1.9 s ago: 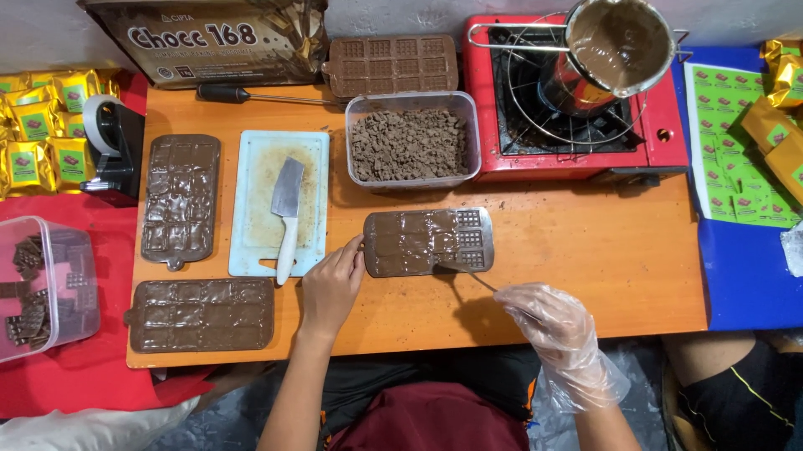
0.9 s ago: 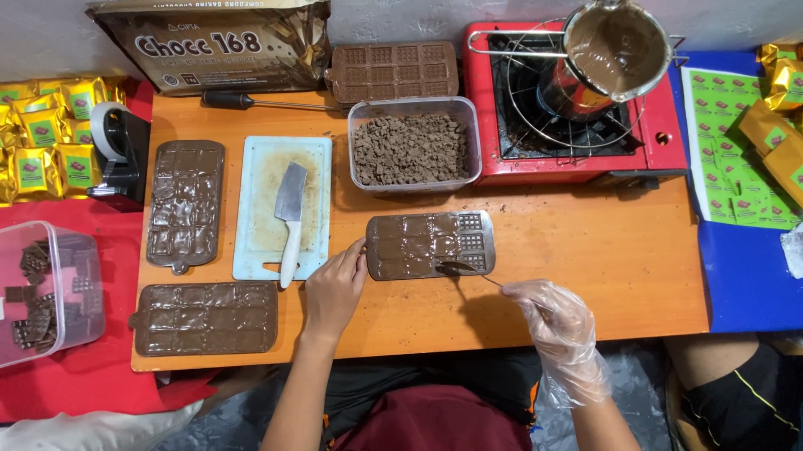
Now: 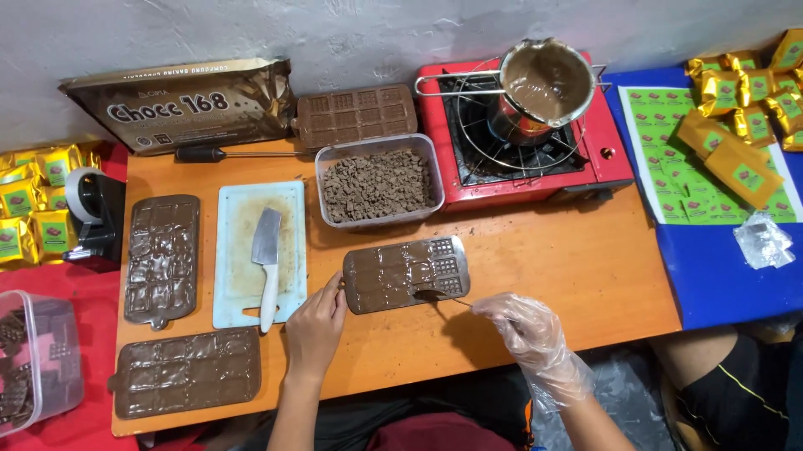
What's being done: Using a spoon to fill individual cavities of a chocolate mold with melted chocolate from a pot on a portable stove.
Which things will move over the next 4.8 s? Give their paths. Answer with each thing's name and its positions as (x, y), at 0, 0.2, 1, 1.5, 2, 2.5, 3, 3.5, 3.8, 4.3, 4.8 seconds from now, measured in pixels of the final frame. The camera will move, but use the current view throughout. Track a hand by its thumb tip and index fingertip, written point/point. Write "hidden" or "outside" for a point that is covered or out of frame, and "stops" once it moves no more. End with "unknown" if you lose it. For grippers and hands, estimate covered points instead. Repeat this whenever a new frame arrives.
metal spoon: (452, 299) (451, 295) (450, 294) (446, 296) (464, 288) (546, 170) (582, 77) (583, 82) (566, 90) (571, 89) (584, 75)
right hand: (492, 313)/(479, 312) (491, 308)/(477, 311) (484, 313)/(473, 313) (494, 325)/(477, 316) (525, 293)/(494, 297) (643, 163)/(601, 166) (641, 68)/(613, 69) (628, 67)/(600, 71) (618, 75)/(590, 78) (640, 78)/(604, 80) (637, 60)/(611, 65)

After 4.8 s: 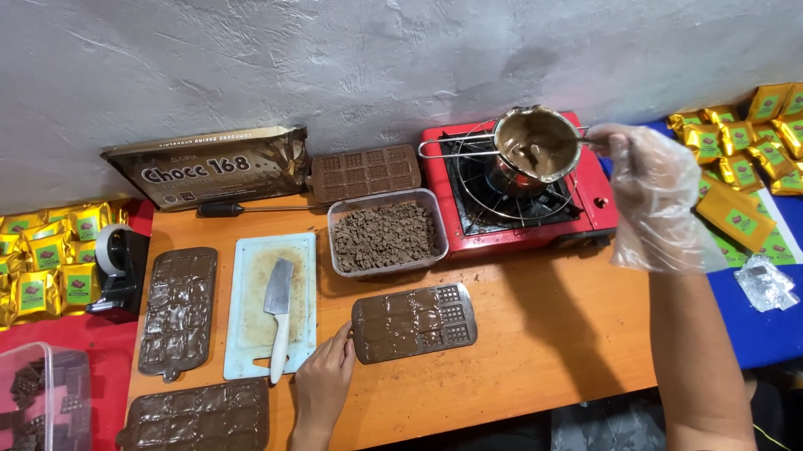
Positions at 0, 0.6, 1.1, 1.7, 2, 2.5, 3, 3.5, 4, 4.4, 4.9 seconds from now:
metal spoon: (571, 140) (579, 142) (566, 128) (565, 134) (570, 132) (572, 134) (574, 146) (569, 134) (558, 152) (568, 140) (568, 129)
right hand: (615, 129)/(594, 132) (617, 130)/(601, 134) (587, 110)/(575, 119) (598, 120)/(588, 137) (614, 138)/(594, 138) (612, 134)/(597, 132) (636, 135)/(604, 141) (613, 121)/(591, 128) (613, 138)/(582, 143) (612, 128)/(588, 135) (614, 121)/(593, 126)

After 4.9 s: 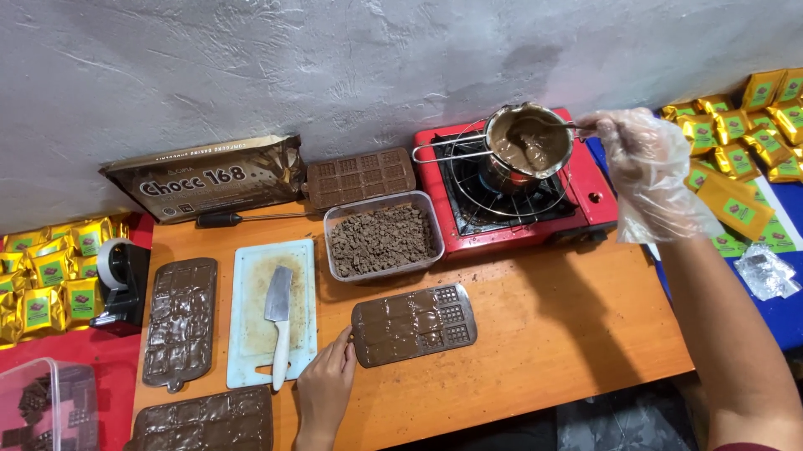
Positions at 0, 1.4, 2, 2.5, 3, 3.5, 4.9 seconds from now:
metal spoon: (557, 125) (556, 139) (566, 124) (551, 136) (558, 155) (562, 149) (468, 326)
right hand: (601, 115)/(581, 122) (604, 128)/(584, 127) (609, 112)/(591, 119) (596, 117)/(575, 122) (609, 133)/(587, 139) (618, 154)/(603, 141) (511, 300)/(497, 308)

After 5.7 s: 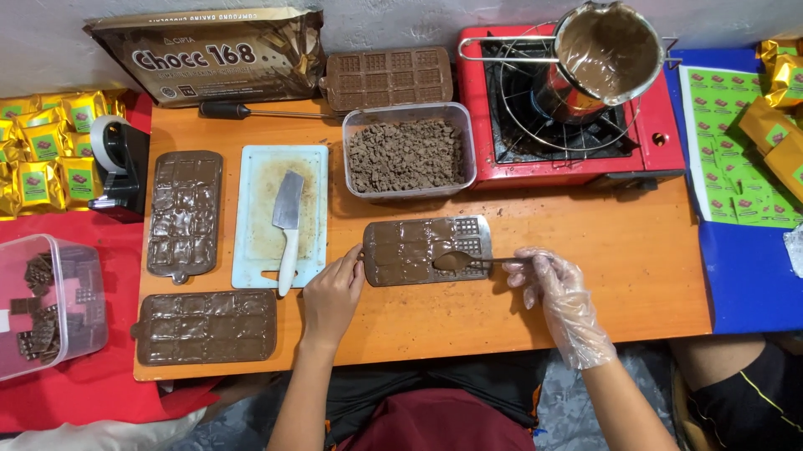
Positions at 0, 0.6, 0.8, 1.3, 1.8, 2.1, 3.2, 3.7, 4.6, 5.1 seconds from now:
metal spoon: (484, 261) (481, 264) (487, 263) (472, 276) (479, 280) (477, 281) (467, 277) (467, 278) (486, 269) (489, 273)
right hand: (536, 254)/(518, 253) (535, 268)/(520, 268) (544, 272)/(527, 273) (513, 295)/(498, 294) (524, 304)/(511, 302) (521, 304)/(508, 301) (511, 291)/(498, 291) (509, 291)/(498, 291) (533, 284)/(516, 287) (530, 287)/(519, 289)

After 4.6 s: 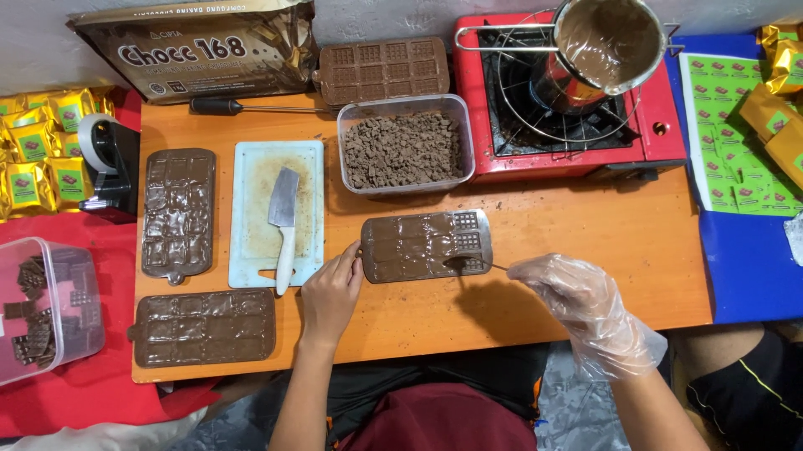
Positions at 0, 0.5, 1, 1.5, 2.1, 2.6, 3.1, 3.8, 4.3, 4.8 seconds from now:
metal spoon: (486, 264) (489, 268) (467, 274) (466, 273) (462, 269) (463, 266) (479, 258) (482, 267) (471, 261) (468, 250)
right hand: (533, 279)/(516, 281) (531, 282)/(519, 284) (507, 285)/(497, 286) (509, 282)/(496, 286) (507, 278)/(495, 282) (507, 273)/(495, 277) (527, 261)/(511, 266) (532, 268)/(517, 274) (517, 259)/(502, 266) (517, 249)/(501, 256)

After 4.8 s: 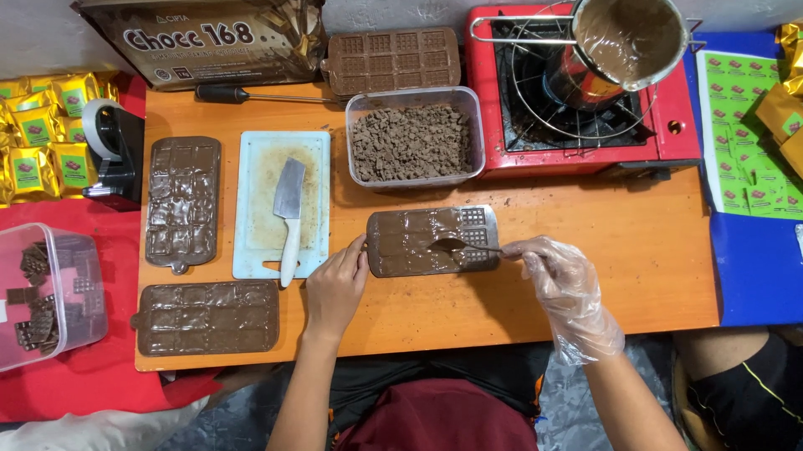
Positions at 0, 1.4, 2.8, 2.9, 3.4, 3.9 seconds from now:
metal spoon: (477, 247) (472, 269) (473, 260) (472, 264) (473, 250) (472, 242)
right hand: (527, 247)/(510, 254) (515, 288)/(503, 287) (515, 271)/(502, 272) (516, 277)/(502, 279) (514, 259)/(499, 262) (512, 248)/(499, 251)

